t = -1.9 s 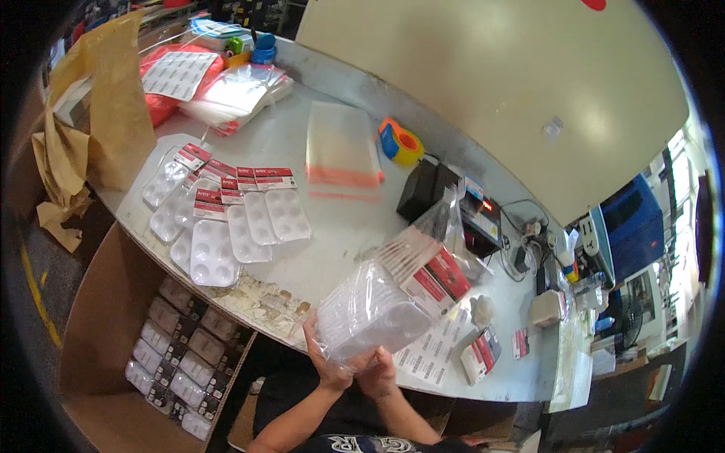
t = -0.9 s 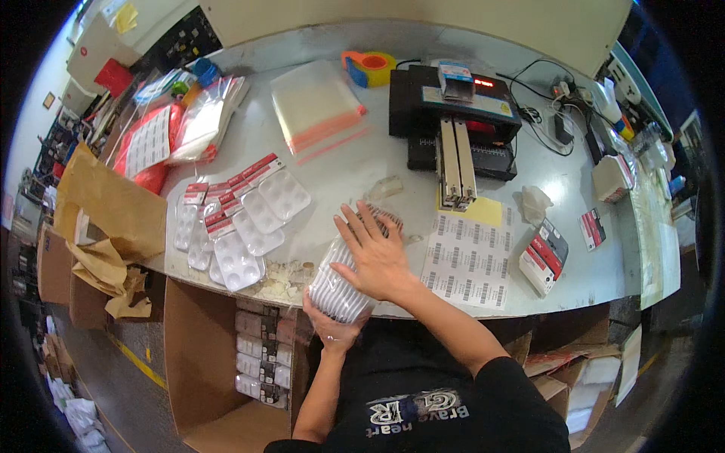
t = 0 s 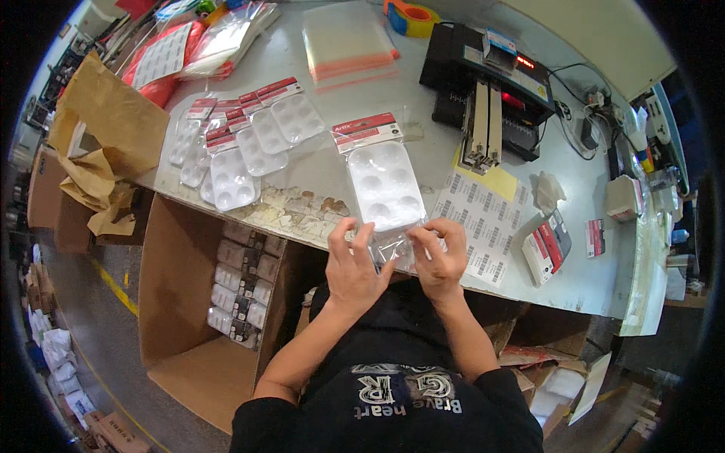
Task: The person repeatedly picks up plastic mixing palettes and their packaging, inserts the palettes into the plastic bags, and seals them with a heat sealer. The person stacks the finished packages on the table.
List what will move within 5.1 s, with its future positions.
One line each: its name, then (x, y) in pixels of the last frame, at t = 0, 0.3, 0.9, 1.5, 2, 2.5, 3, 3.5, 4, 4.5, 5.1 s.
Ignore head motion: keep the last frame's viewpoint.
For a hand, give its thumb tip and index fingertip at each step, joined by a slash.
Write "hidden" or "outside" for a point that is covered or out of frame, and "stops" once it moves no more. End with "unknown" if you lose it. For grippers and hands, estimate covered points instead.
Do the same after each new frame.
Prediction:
clear bag of packaged palettes: (381, 179) (384, 182) (385, 195) (375, 195) (369, 192) (381, 225) (382, 319) (387, 306) (366, 271) (353, 154) (353, 154)
sheet of barcode labels: (481, 217) (481, 217) (481, 217) (481, 217) (481, 217) (481, 217) (481, 217) (481, 217) (481, 217) (479, 217) (426, 250)
thin red adhesive backing strip: hidden (397, 276) (351, 285) (374, 289) hidden hidden hidden hidden hidden hidden hidden
left hand: (392, 256)/(366, 225) (368, 249)/(357, 242) (336, 273)/(330, 271) (337, 273)/(328, 280) (340, 278)/(363, 282) (314, 285)/(306, 271) (298, 314)/(300, 317) (344, 290)/(335, 290) (396, 312)/(362, 242) (436, 221)/(430, 220) (453, 231)/(452, 218)
right hand: (415, 243)/(422, 232) (441, 259)/(455, 246) (358, 294)/(359, 283) (385, 315)/(395, 301) (471, 281)/(467, 275) (470, 273)/(469, 260) (464, 299)/(454, 297) (420, 289)/(416, 291) (376, 313)/(370, 294) (475, 244)/(494, 225) (474, 232)/(478, 219)

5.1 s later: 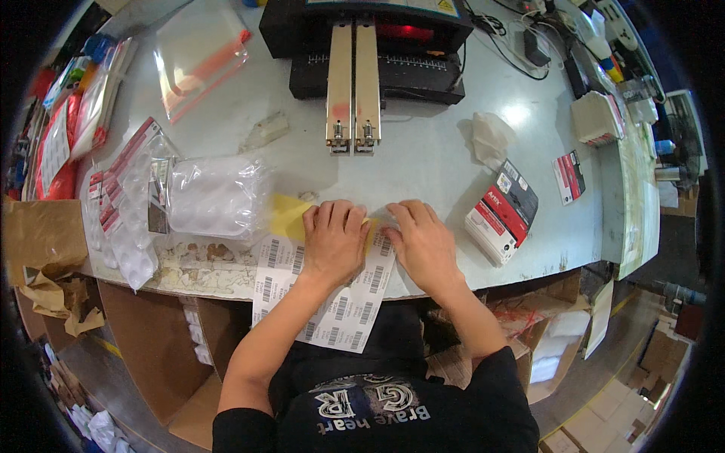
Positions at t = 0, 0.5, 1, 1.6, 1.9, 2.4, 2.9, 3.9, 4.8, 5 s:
clear bag of packaged palettes: (211, 197) (211, 197) (211, 197) (211, 197) (211, 197) (195, 190) (119, 281) (253, 358) hidden hidden
sheet of barcode labels: (325, 277) (319, 271) (328, 257) (368, 197) (373, 192) stops
white barcode sticker: (386, 245) (384, 245) (500, 225) (226, 164) (218, 189) (231, 183) hidden hidden hidden hidden
left hand: (367, 229)/(360, 214) (369, 216)/(359, 216) (373, 202)/(363, 184) (406, 210)/(398, 176) (250, 280)/(226, 250) (263, 242)/(239, 212) (196, 324)/(158, 281) (269, 357)/(268, 352) (430, 328)/(406, 323) (493, 376)/(528, 373)
right hand: (391, 227)/(391, 210) (397, 247)/(387, 224) (509, 236)/(513, 233) (230, 132)/(237, 127) (216, 161)/(220, 156) (223, 155)/(229, 143) (227, 318)/(177, 303) (237, 291)/(207, 266) (447, 430)/(441, 428) (391, 429)/(390, 433)

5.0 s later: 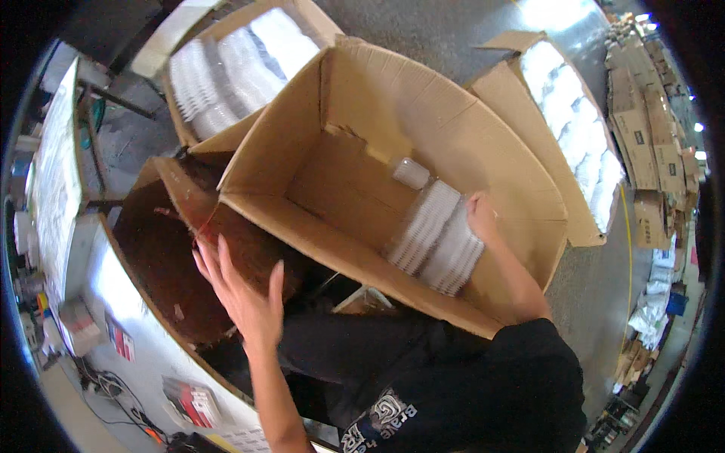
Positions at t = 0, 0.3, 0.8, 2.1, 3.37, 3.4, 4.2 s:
stack of bagged white palettes: (411, 173) (411, 173) (408, 182) (240, 431) outside outside outside
left hand: (274, 269)/(222, 243) (245, 161)/(229, 160) (242, 169)/(234, 165) outside/(272, 445) outside outside outside
right hand: (466, 202)/(473, 194) (420, 222)/(436, 191) (406, 196)/(419, 173) (244, 413)/(226, 411) outside outside (187, 445)/(197, 436)

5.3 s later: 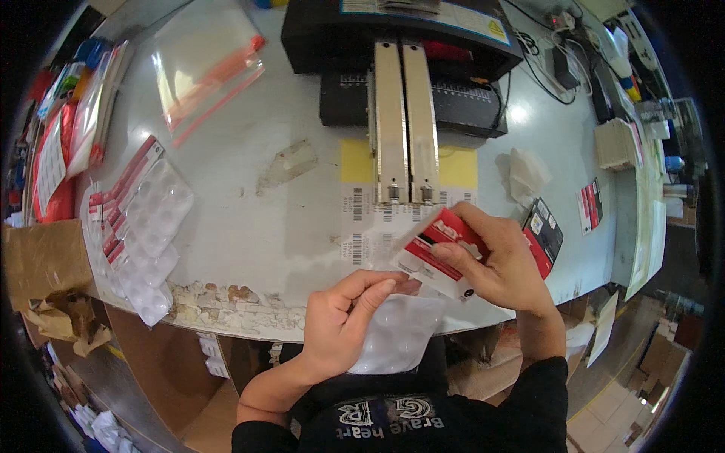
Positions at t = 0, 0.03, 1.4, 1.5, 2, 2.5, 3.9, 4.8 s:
white palette in clear sleeve: (393, 331) (392, 332) (379, 325) (378, 327) (386, 274) (253, 287) (243, 285) (243, 285)
white palette in clear sleeve: hidden hidden hidden hidden (399, 325) (399, 325) (397, 347) (384, 332)
red Artix header card: (444, 251) (445, 252) (388, 244) (389, 245) (380, 182) (243, 218) (228, 219) (228, 219)
red Artix header card: hidden hidden (536, 246) (536, 246) (536, 246) (529, 249) (430, 282) (388, 250)
left hand: (388, 284)/(403, 278) (388, 285)/(400, 280) (337, 267)/(346, 265) (337, 273)/(346, 270) (337, 205)/(344, 222) (251, 236)/(237, 239) (386, 301)/(388, 296) (343, 279)/(350, 279)
right hand: (430, 258)/(442, 229) (427, 260)/(440, 234) (436, 275)/(427, 278) (439, 278)/(431, 282) (433, 208)/(427, 217) (518, 266)/(551, 215) (421, 301)/(433, 268) (439, 280)/(433, 281)

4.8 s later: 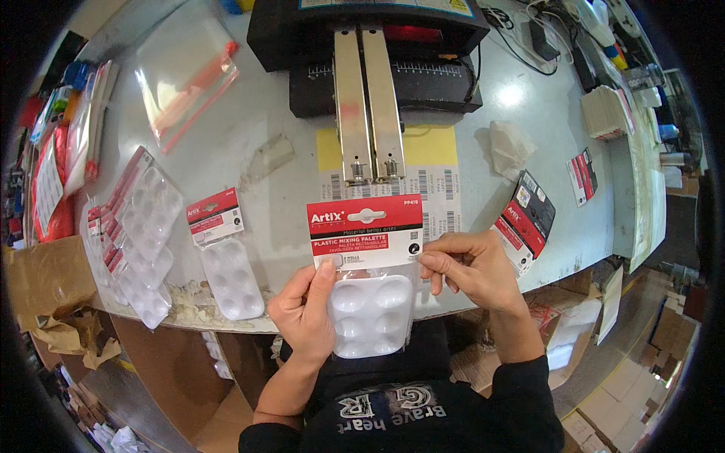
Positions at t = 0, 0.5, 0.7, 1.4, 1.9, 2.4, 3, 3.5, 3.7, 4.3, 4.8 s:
white palette in clear sleeve: (370, 315) (366, 258) (365, 255) (216, 274) stops
white palette in clear sleeve: hidden (381, 311) (381, 311) (380, 305) (382, 321) (385, 323) (367, 315) (370, 315) (370, 317) (368, 251) (244, 256)
white palette in clear sleeve: hidden hidden hidden hidden hidden hidden hidden hidden hidden (379, 308) (381, 292)
red Artix header card: (366, 231) (353, 166) (354, 165) (180, 219) stops
red Artix header card: (524, 220) (524, 220) (524, 220) (521, 220) (399, 249) (401, 270) (366, 238) (367, 233) (370, 235) (354, 164) (216, 194)
left hand: (324, 263)/(332, 264) (322, 195)/(330, 215) (320, 196)/(328, 214) (364, 263)/(359, 260) (368, 282)/(371, 278) (375, 289)/(372, 286) (322, 265)/(328, 266) (324, 261)/(332, 257) (323, 268)/(332, 268) (320, 196)/(333, 211) (356, 255)/(340, 245)
right hand: (421, 259)/(416, 260) (416, 191)/(411, 201) (411, 189)/(405, 199) (509, 238)/(523, 195) (404, 253)/(402, 221) (397, 264)/(410, 242) (418, 264)/(418, 267) (425, 258)/(419, 258) (425, 264)/(422, 264) (408, 190)/(405, 195) (508, 237)/(533, 195)

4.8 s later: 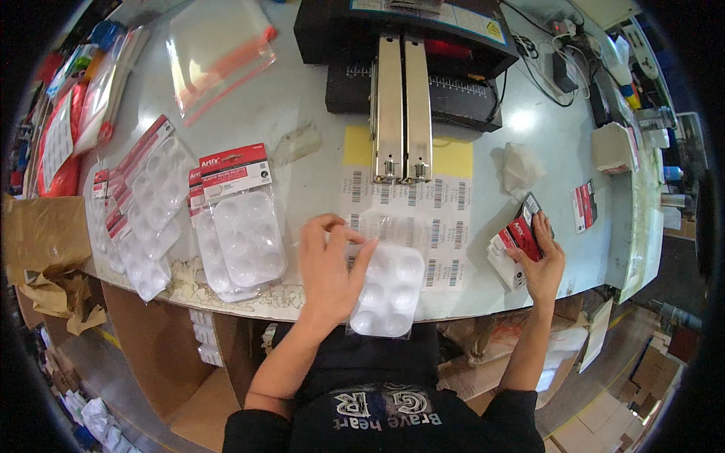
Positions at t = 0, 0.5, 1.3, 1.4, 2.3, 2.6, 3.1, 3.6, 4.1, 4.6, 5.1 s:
white palette in clear sleeve: (387, 289) (392, 303) (371, 295) (372, 297) (258, 226) (289, 204) stops
white palette in clear sleeve: hidden hidden hidden hidden (386, 286) (387, 286) (401, 318) (394, 315) (395, 316) (403, 321) (382, 301)
red Artix header card: (522, 237) (427, 248) (382, 225) (383, 227) (238, 161) (259, 143) stops
red Artix header card: hidden (527, 234) (527, 234) (527, 234) (520, 239) (521, 237) (439, 267) (437, 258) (424, 261) (435, 265) (395, 228)
left hand: (367, 251)/(353, 239) (383, 277)/(383, 272) (335, 250)/(340, 245) (333, 254)/(340, 254) (233, 188)/(209, 176) (362, 252)/(350, 251) (396, 288)/(404, 276) (390, 279)/(396, 274) (395, 281)/(394, 279) (388, 283)/(390, 284) (344, 257)/(351, 266)
right hand: (509, 253)/(537, 217) (421, 266)/(434, 241) (431, 259)/(425, 259) (432, 262)/(428, 263) (508, 244)/(547, 201) (514, 238)/(535, 207) (431, 262)/(449, 211) (437, 249)/(441, 228) (421, 254)/(439, 247) (440, 233)/(429, 232) (432, 267)/(427, 273)

